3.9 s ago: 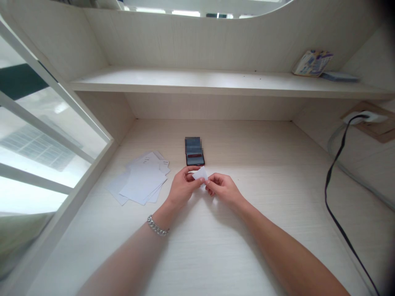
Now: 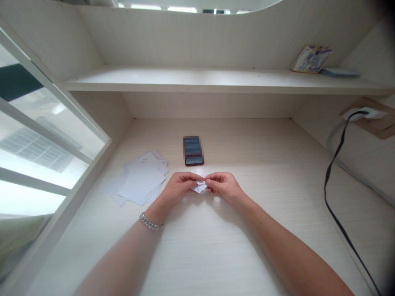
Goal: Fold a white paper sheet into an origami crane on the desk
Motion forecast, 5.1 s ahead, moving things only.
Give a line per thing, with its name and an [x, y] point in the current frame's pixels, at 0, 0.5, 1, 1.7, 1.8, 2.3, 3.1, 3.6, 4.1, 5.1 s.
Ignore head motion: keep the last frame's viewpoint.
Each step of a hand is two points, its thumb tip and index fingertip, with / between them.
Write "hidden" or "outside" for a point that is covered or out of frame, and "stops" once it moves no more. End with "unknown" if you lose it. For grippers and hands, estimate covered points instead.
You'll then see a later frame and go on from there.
left hand: [198, 184]/[203, 180] [202, 182]/[202, 176] [199, 182]/[202, 176] [201, 180]/[200, 173] [201, 180]/[200, 174] [203, 187]/[202, 172] [202, 182]/[202, 175] [201, 182]/[202, 174] [203, 182]/[201, 173] [205, 185]/[203, 176]

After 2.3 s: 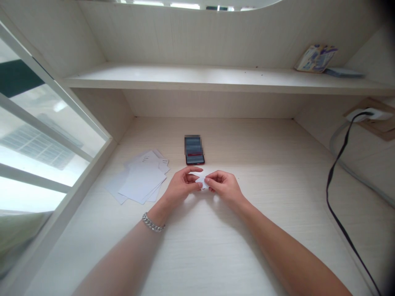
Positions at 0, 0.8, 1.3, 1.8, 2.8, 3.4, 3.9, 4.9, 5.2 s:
left hand: [204, 186]/[203, 171] [203, 182]/[203, 175] [202, 181]/[203, 174] [204, 182]/[202, 173] [207, 185]/[204, 175] [201, 180]/[197, 171] [200, 179]/[196, 170] [203, 178]/[201, 177] [204, 179]/[204, 181]

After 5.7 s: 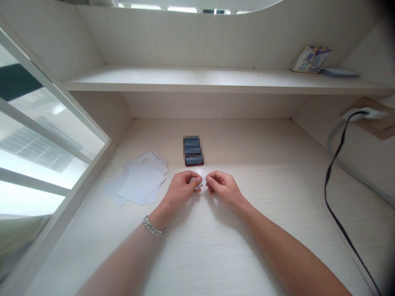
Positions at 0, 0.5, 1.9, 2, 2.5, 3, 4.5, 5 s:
folded white origami paper: [203, 182] [199, 183] [202, 183] [201, 184] [202, 184] [200, 192] [206, 188] [205, 185]
left hand: [203, 179]/[202, 182] [200, 183]/[203, 184] [198, 182]/[200, 184] [198, 182]/[200, 184] [201, 181]/[202, 184] [201, 187]/[203, 192] [196, 187]/[199, 191] [205, 185]/[204, 189]

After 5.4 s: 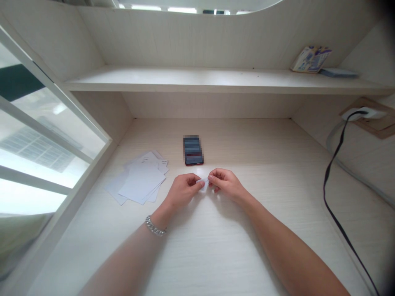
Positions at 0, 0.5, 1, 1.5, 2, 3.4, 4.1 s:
folded white origami paper: [204, 183] [204, 180] [201, 177] [198, 172] [199, 172] [199, 179] [197, 178]
left hand: [204, 182]/[203, 186] [206, 182]/[204, 185] [203, 183]/[203, 174] [199, 178]/[202, 172] [196, 173]/[200, 171] [198, 174]/[199, 178] [196, 174]/[197, 176]
right hand: [208, 178]/[209, 180] [209, 174]/[207, 175] [206, 174]/[206, 172] [200, 180]/[202, 171] [205, 172]/[200, 169] [204, 175]/[202, 177] [205, 176]/[201, 172]

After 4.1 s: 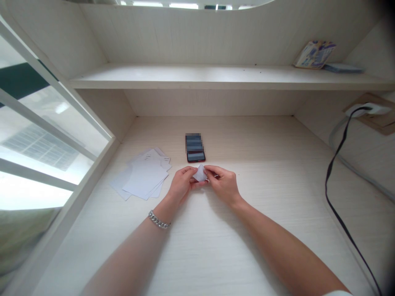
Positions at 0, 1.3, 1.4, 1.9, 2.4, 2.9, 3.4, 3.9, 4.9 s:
left hand: [199, 169]/[199, 172] [199, 168]/[199, 173] [199, 168]/[199, 172] [200, 169]/[200, 170] [202, 171]/[203, 172] [200, 170]/[202, 170] [198, 168]/[200, 170] [204, 176]/[201, 165] [207, 181]/[206, 164]

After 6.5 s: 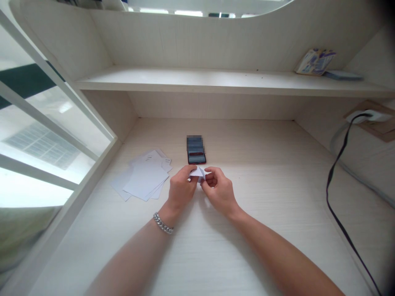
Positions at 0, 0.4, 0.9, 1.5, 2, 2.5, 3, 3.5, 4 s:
left hand: [195, 174]/[197, 168] [195, 174]/[195, 165] [196, 178]/[194, 162] [198, 175]/[197, 162] [201, 177]/[201, 170] [202, 176]/[203, 173] [203, 175]/[204, 177] [203, 178]/[204, 180] [204, 179]/[205, 180]

